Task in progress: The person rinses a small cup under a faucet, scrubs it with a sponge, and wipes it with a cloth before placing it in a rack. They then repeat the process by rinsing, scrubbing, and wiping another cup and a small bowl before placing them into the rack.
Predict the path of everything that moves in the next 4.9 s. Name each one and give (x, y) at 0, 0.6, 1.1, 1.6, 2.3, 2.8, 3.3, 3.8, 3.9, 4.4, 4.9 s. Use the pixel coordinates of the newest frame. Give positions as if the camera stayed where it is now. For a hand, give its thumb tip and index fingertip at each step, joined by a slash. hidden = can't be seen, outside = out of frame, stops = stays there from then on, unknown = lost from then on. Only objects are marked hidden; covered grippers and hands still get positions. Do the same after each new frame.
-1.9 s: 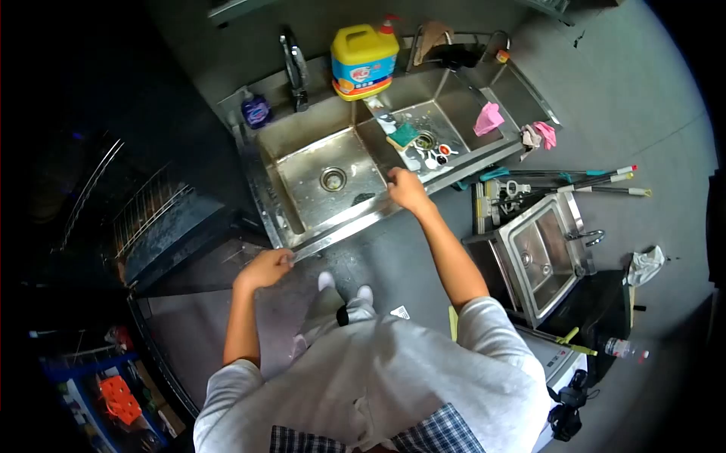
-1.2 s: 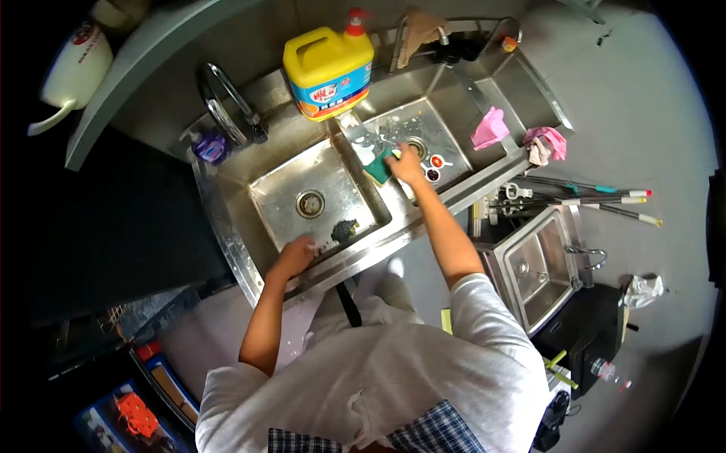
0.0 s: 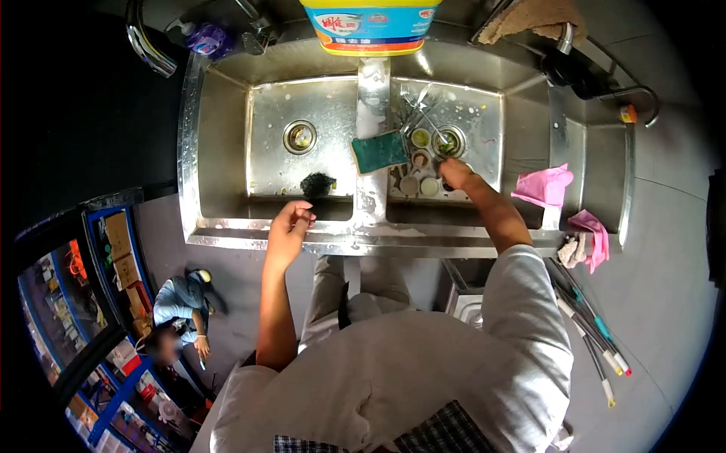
small white cup with handle: (430, 187) (432, 192) (270, 170) (236, 163) (287, 128) (283, 129) (290, 137) (230, 133) (221, 136) (244, 128) (233, 107)
left hand: (306, 217)/(310, 208) (369, 200)/(395, 193) (235, 165)/(269, 162) (210, 156)/(230, 156) (154, 240)/(159, 235) (156, 239)/(159, 232) (161, 230)/(163, 222) (191, 152)/(209, 146) (202, 140)/(221, 137) (228, 124)/(245, 116) (211, 99)/(231, 93)
right hand: (448, 176)/(445, 174) (471, 207)/(469, 202) (283, 189)/(285, 184) (240, 174)/(244, 188) (290, 133)/(288, 140) (285, 133)/(285, 140) (291, 141)/(289, 147) (235, 147)/(230, 158) (225, 151)/(220, 164) (249, 140)/(255, 144) (230, 38)/(242, 38)

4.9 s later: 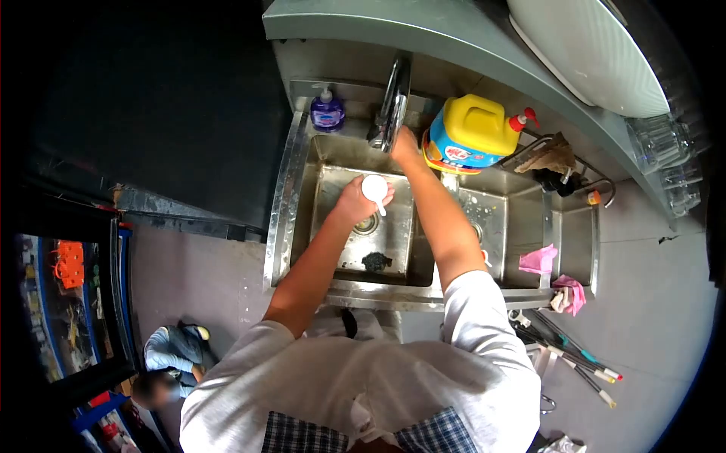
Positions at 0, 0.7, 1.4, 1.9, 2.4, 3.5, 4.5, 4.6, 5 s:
small white cup with handle: (374, 188) (372, 179) (373, 188) (364, 192) (363, 196) (349, 208) (370, 191) stops
left hand: (365, 176)/(384, 178) (361, 166)/(381, 168) (379, 192)/(382, 182) (368, 193)/(368, 184) (356, 188)/(366, 188) (354, 203)/(350, 199) (372, 192)/(378, 186) (371, 192)/(376, 185) (375, 192)/(373, 182)
right hand: (384, 132)/(388, 136) (389, 143)/(390, 143) (391, 139)/(390, 138) (376, 162)/(379, 160) (383, 145)/(385, 144) (355, 176)/(357, 177) (383, 139)/(383, 138) (383, 138)/(384, 137) (385, 143)/(385, 140)

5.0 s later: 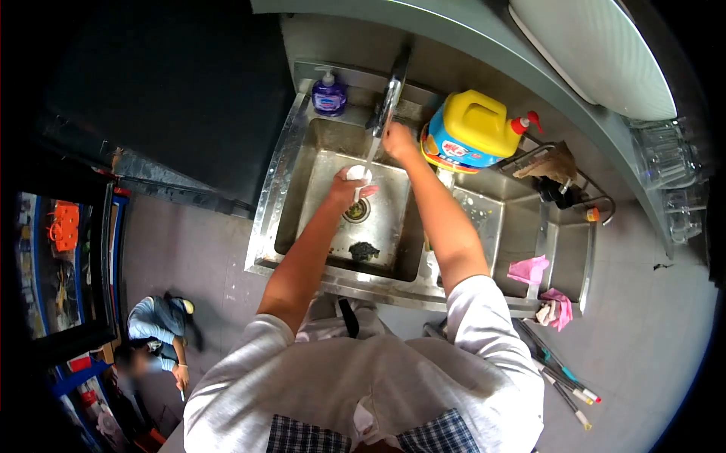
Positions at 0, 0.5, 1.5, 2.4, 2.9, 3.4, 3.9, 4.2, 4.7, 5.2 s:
small white cup with handle: (358, 176) (361, 175) (365, 167) (369, 171) (370, 171) (373, 178) (388, 192) (406, 187) (389, 179) (388, 190)
green and yellow sponge: hidden hidden hidden (456, 238) (455, 207) (409, 157) (428, 204) (448, 207) (478, 197) (437, 205)
left hand: (366, 179)/(365, 169) (366, 175)/(369, 169) (365, 164)/(371, 161) (368, 163)/(375, 163) (364, 159)/(375, 155) (364, 166)/(380, 173) (389, 185)/(390, 182) (405, 193)/(409, 176) (382, 167)/(396, 174) (379, 163)/(392, 175)
right hand: (382, 131)/(382, 128) (387, 127)/(386, 130) (386, 128)/(385, 130) (441, 208)/(450, 202) (428, 211)/(433, 196) (410, 172)/(413, 159) (398, 190)/(393, 188) (414, 179)/(408, 178) (432, 173)/(427, 166) (397, 196)/(395, 180)

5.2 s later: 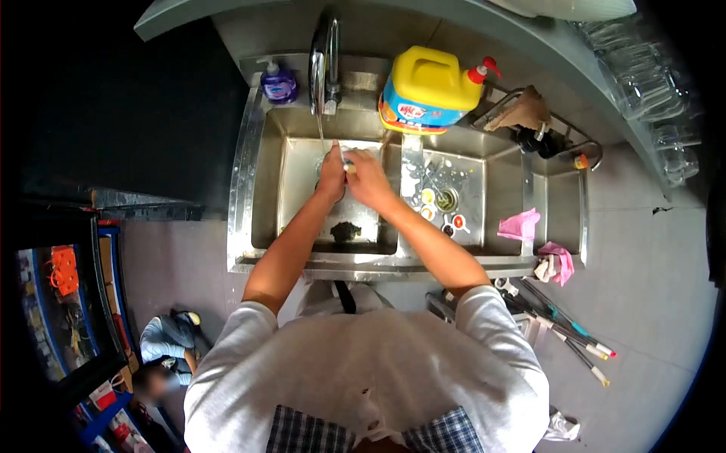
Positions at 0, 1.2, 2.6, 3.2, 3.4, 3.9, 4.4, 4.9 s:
small white cup with handle: (346, 165) (349, 150) (343, 135) (347, 150) (349, 151) (353, 149) (352, 135) (362, 149)
green and yellow sponge: (353, 169) (366, 152) (354, 132) (362, 152) (359, 147) (371, 134) (375, 127) (373, 135)
left hand: (331, 140)/(348, 149) (347, 132)/(349, 141) (344, 131)/(354, 121) (353, 146)/(357, 141) (348, 140)/(349, 143) (347, 145)/(354, 145) (342, 126)/(355, 128) (362, 142)/(369, 138)
right hand: (353, 169)/(347, 153) (370, 139)/(365, 142) (345, 134)/(349, 125) (367, 134)/(360, 133) (358, 136)/(355, 133) (369, 116)/(365, 126) (379, 109)/(369, 112) (368, 123)/(365, 134)

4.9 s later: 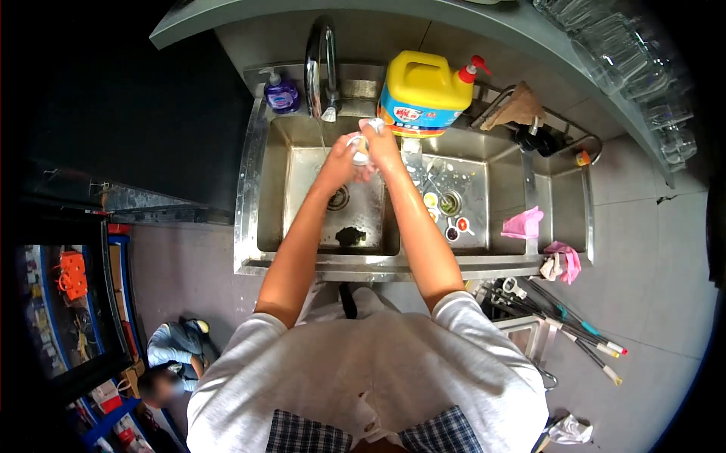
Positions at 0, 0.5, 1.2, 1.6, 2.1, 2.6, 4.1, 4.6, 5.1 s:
small white cup with handle: (358, 149) (355, 158) (346, 153) (352, 153) (354, 164) (327, 154) hidden (329, 162) (325, 161)
green and yellow sponge: (369, 136) (380, 142) (358, 139) (366, 146) (386, 161) (408, 195) (408, 201) stops
left hand: (358, 142)/(365, 139) (353, 142)/(363, 142) (349, 144)/(363, 142) (354, 142)/(369, 138) (344, 145)/(361, 148) (326, 137)/(332, 145) (318, 155)/(327, 149) (332, 161)/(331, 153) (321, 158)/(328, 149)
right hand: (363, 124)/(361, 135) (386, 128)/(380, 120) (355, 131)/(352, 138) (361, 148)/(362, 141) (389, 158)/(390, 150) (398, 200)/(410, 189) (311, 143)/(314, 148) (343, 139)/(343, 136) (336, 151)/(337, 153)

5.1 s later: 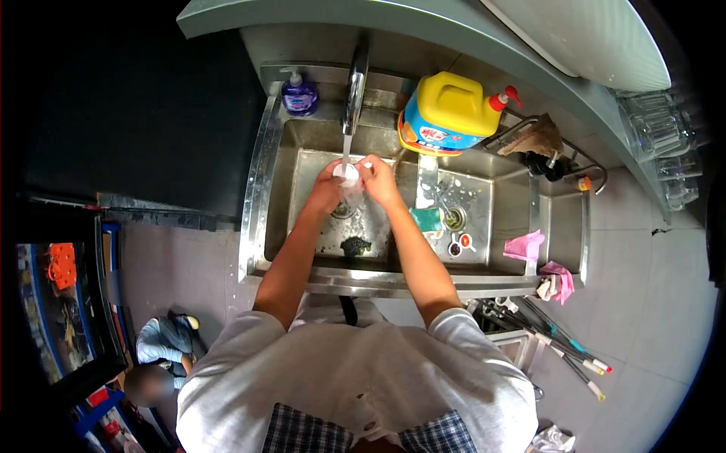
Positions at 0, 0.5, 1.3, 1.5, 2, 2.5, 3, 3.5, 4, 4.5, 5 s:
small white cup with handle: (346, 176) (345, 175) (325, 192) (319, 208) (306, 231) (346, 208) (368, 226) (194, 277) (208, 180) (215, 169) hidden
black-framed glass cabinet door: hidden hidden hidden hidden (157, 266) (153, 262) (157, 267) (151, 296) (148, 294) (149, 289) (164, 284)
left hand: (344, 172)/(351, 164) (341, 165)/(347, 168) (324, 198)/(325, 189) (317, 210)/(320, 204) (284, 243)/(282, 230) (210, 244)/(202, 233) (210, 266)/(203, 255) (180, 365)/(168, 358) (165, 369)/(155, 363) (166, 370)/(157, 363) (188, 366)/(175, 353)
right hand: (359, 166)/(359, 168) (355, 176)/(353, 171) (339, 176)/(336, 168) (343, 220)/(347, 222) (314, 236)/(327, 238) (346, 229)/(348, 238) (374, 233)/(382, 234) (200, 279)/(210, 288) (209, 183)/(207, 188) (216, 171)/(219, 176) (269, 266)/(268, 263)

